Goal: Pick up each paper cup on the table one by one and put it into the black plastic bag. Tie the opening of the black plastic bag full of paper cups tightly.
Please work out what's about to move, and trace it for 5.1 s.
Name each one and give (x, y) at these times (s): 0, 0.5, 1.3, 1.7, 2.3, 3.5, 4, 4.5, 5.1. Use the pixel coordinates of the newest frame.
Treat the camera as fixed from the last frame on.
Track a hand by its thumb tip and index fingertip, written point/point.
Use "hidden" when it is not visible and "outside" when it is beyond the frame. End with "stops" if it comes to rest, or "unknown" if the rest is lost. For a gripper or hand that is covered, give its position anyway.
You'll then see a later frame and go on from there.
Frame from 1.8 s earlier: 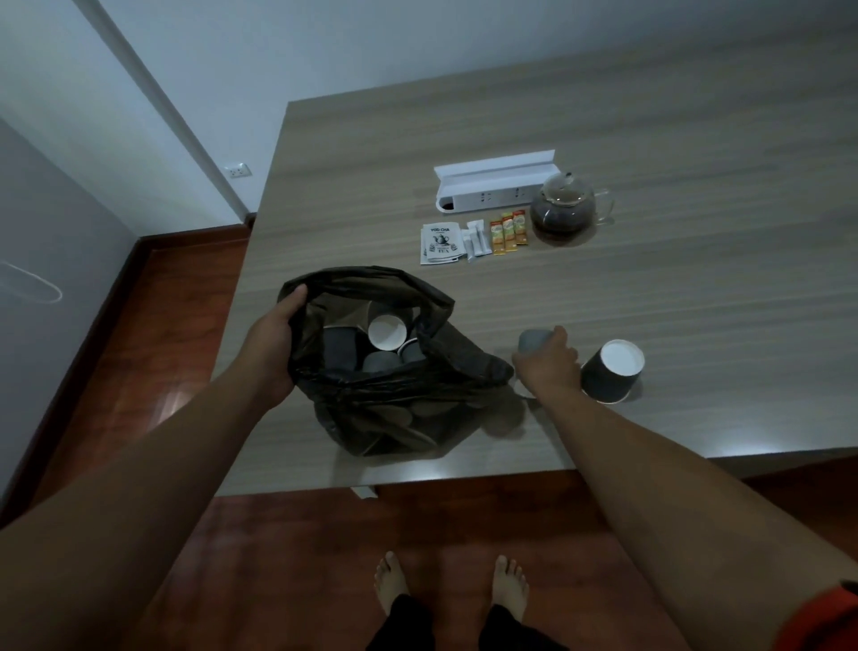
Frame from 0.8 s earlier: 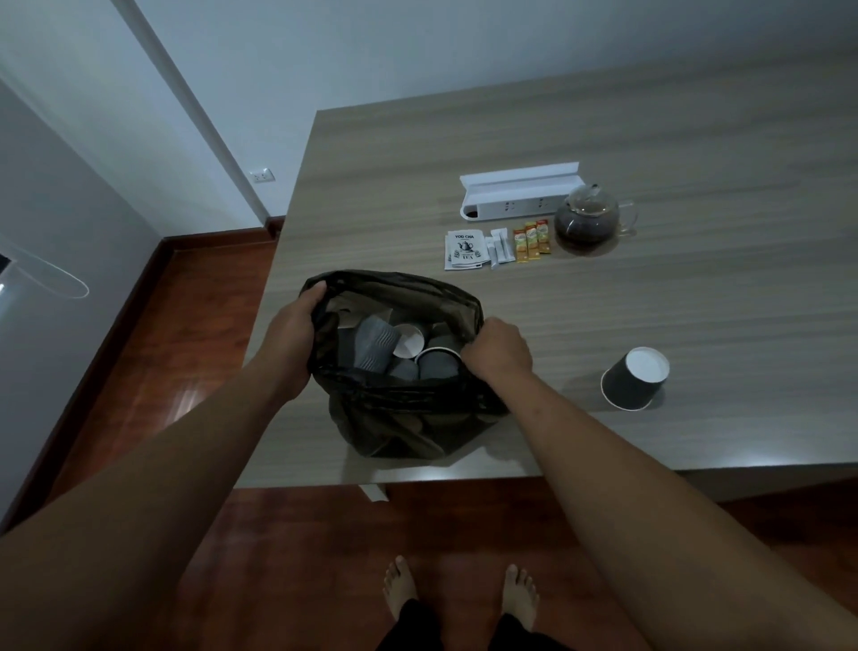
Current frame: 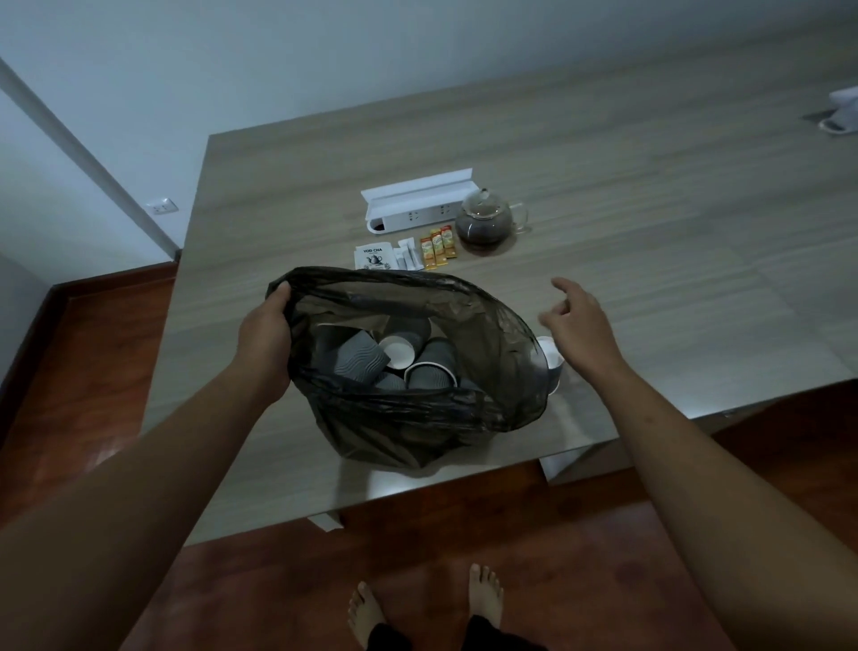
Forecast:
black plastic bag: (413, 372) (415, 374) (403, 374) (410, 372) (448, 376) (479, 364) (479, 350) (466, 353) (465, 344)
gray paper cup: (548, 364) (553, 340) (403, 348) (403, 348) hidden hidden hidden hidden hidden
left hand: (290, 283)/(312, 292) (298, 287)/(318, 297) (291, 292)/(311, 306) (287, 286)/(299, 293) (280, 347)/(279, 351) (370, 309)/(372, 301) (324, 276)/(361, 298) (360, 283)/(367, 283) (390, 279)/(403, 278)
right hand: (538, 315)/(546, 287) (536, 333)/(564, 307) (445, 307)/(466, 268) (542, 287)/(540, 291) (619, 300)/(628, 308) (588, 268)/(581, 272) (623, 237)/(593, 266) (537, 297)/(519, 291) (492, 293)/(483, 305)

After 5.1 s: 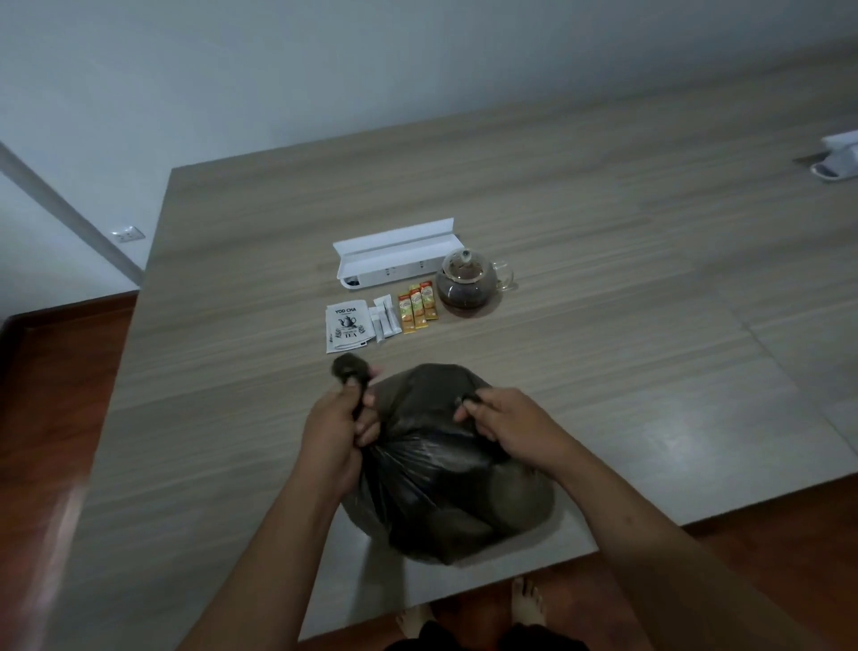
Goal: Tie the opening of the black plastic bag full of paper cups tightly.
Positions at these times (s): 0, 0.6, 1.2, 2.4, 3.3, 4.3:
left hand: (356, 384)/(370, 384) (333, 410)/(330, 414) (357, 385)/(389, 384) (438, 425)/(419, 370) (430, 422)/(438, 417) (442, 422)/(437, 428)
right hand: (473, 398)/(463, 416) (542, 389)/(528, 392) (479, 376)/(466, 398) (483, 427)/(472, 420) (464, 436)/(472, 424) (438, 374)/(441, 383)

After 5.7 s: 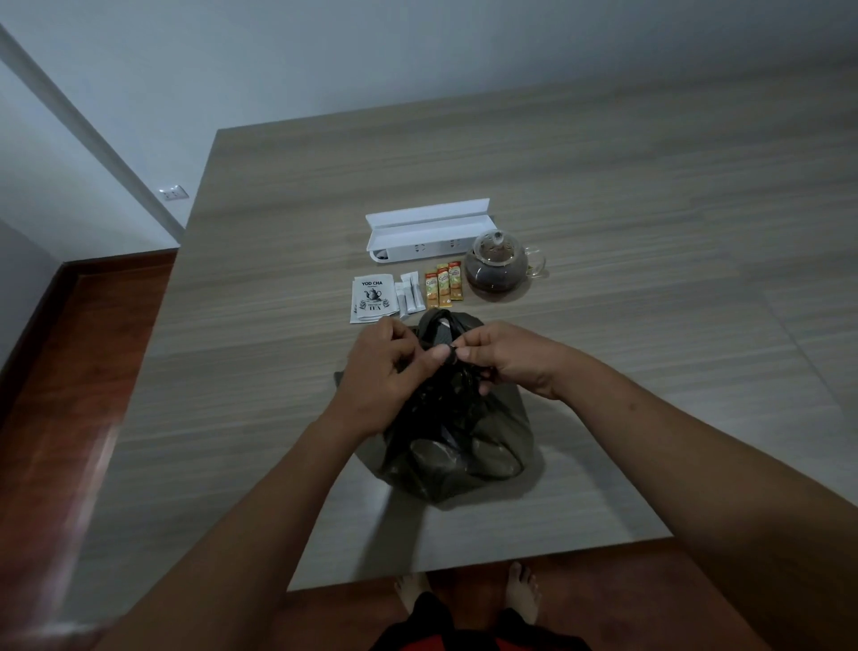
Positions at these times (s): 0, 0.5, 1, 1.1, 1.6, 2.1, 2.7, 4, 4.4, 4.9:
black plastic bag: (445, 416) (450, 413) (449, 419) (449, 422) (444, 439) (411, 438) (402, 436) (394, 427) (392, 420) (384, 413)
left hand: (442, 351)/(428, 375) (418, 391)/(396, 413) (437, 391)/(435, 422) (443, 387)/(446, 404) (420, 388)/(422, 379) (398, 411)/(401, 396) (383, 387)/(394, 400) (376, 377)/(386, 388) (381, 405)/(385, 363) (384, 395)/(388, 394)
right hand: (455, 355)/(449, 365) (492, 375)/(491, 375) (489, 378)/(487, 381) (481, 383)/(478, 381) (430, 404)/(420, 399) (397, 384)/(388, 379) (417, 374)/(383, 365) (398, 397)/(385, 392) (399, 392)/(389, 395) (402, 393)/(393, 398)

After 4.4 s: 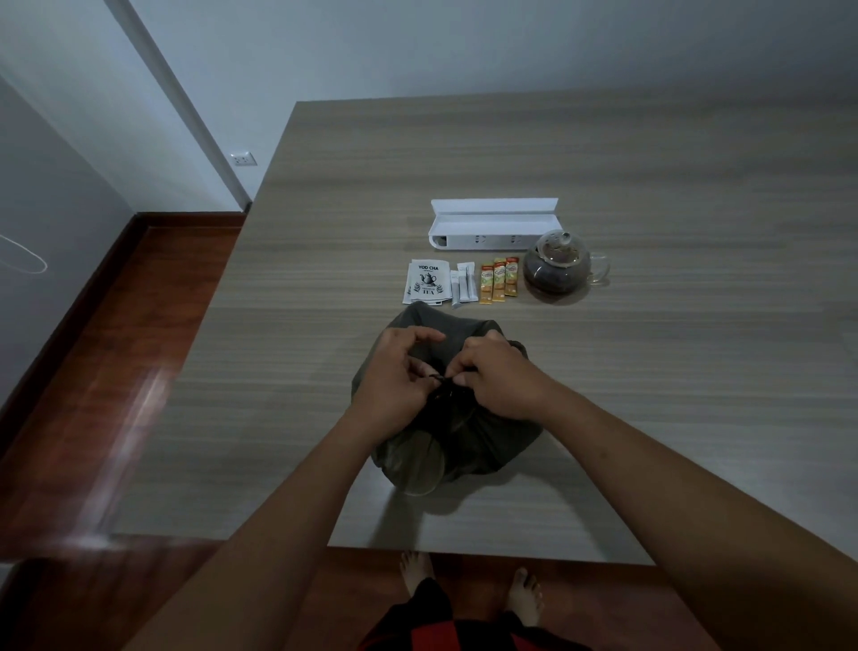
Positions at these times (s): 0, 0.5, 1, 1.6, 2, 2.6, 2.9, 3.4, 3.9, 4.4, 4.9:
black plastic bag: (442, 400) (437, 391) (436, 392) (436, 393) (438, 389) (438, 392) (425, 398) (326, 499) outside outside hidden
left hand: (433, 384)/(445, 343) (439, 374)/(442, 374) (433, 379)/(435, 366) (421, 386)/(416, 381) (426, 376)/(428, 370) (434, 363)/(430, 369) (404, 368)/(407, 365) (254, 466)/(266, 464) outside outside unknown
right hand: (452, 374)/(441, 375) (456, 375)/(447, 378) (452, 372)/(444, 368) (484, 370)/(472, 351) (475, 362)/(473, 347) (480, 382)/(483, 373) (466, 361)/(469, 360) (331, 422)/(331, 418) outside outside unknown

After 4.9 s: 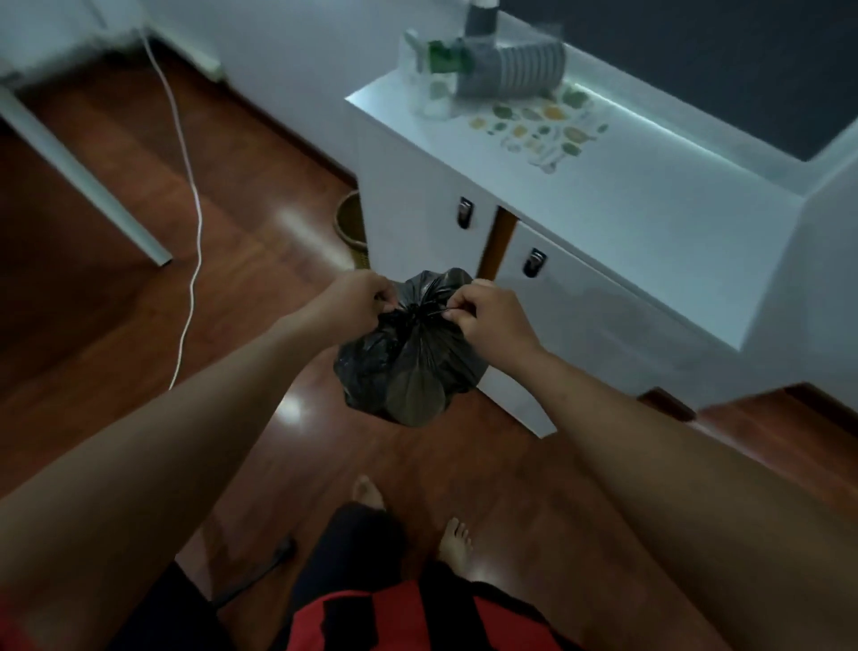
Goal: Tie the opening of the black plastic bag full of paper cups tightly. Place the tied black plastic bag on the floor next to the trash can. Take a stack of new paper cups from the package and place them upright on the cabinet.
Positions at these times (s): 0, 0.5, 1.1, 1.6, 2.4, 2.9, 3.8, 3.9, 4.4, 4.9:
black plastic bag: (412, 350) (292, 252) (245, 163) (278, 159) (318, 231) (313, 219) (315, 229) stops
left hand: (375, 302)/(383, 307) (226, 187)/(239, 190) (197, 88)/(204, 91) (236, 94)/(240, 98) (291, 190)/(296, 191) (288, 175)/(292, 182) outside outside outside/(372, 17) (476, 26)/(464, 51)
right hand: (444, 309)/(447, 310) (283, 176)/(287, 179) (233, 89)/(235, 90) (264, 97)/(264, 99) (316, 195)/(311, 195) (310, 181)/(317, 183) (287, 12)/(312, 14) (304, 15)/(329, 18) (416, 50)/(448, 45) (495, 53)/(499, 79)

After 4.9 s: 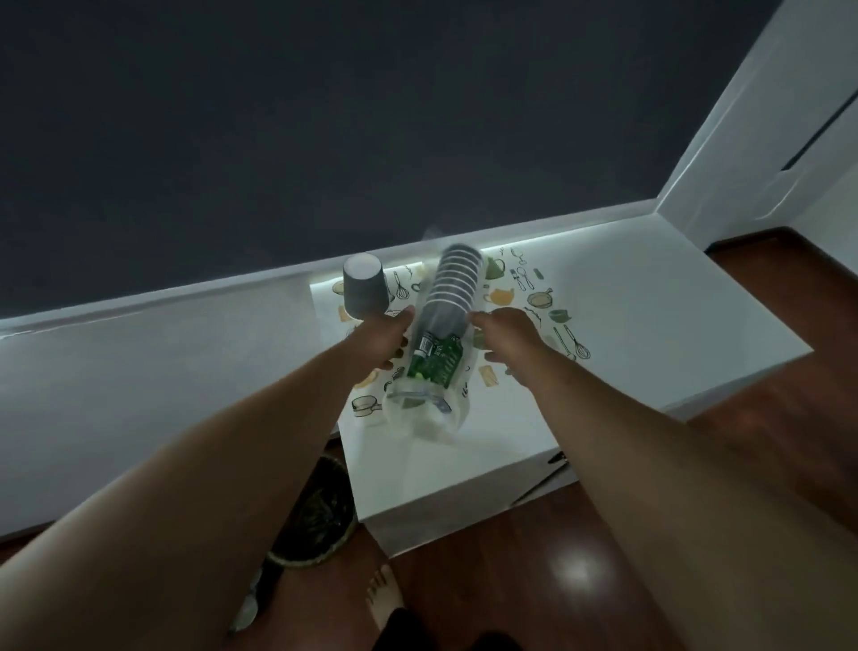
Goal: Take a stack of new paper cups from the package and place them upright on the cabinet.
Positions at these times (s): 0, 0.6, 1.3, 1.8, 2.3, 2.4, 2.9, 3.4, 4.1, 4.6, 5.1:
stack of gray paper cups: (449, 295) (501, 268) (516, 259) (557, 265) (559, 275) (562, 271) (598, 276) (581, 274) (632, 302) (615, 296) (527, 248)
clear plastic cup sleeve with green label: (440, 338) (513, 314) (551, 295) (577, 274) (563, 266) (560, 259) (550, 201) (502, 204) (497, 241) (549, 270) (549, 270)
left hand: (414, 305)/(413, 333) (478, 273)/(488, 307) (519, 202)/(482, 222) (539, 194)/(536, 207) (507, 151)/(511, 178) (512, 134)/(509, 165) (537, 144)/(533, 174) (519, 209)/(521, 222) (519, 254)/(525, 257) (608, 260)/(582, 283) (496, 278)/(486, 260)
right hand: (472, 317)/(478, 328) (508, 283)/(503, 299) (675, 299)/(666, 303) (635, 295)/(622, 299) (616, 318)/(600, 304) (628, 312)/(605, 304) (659, 309)/(633, 309) (635, 290)/(620, 294) (715, 296)/(674, 298) (670, 277)/(641, 287) (540, 256)/(521, 249)

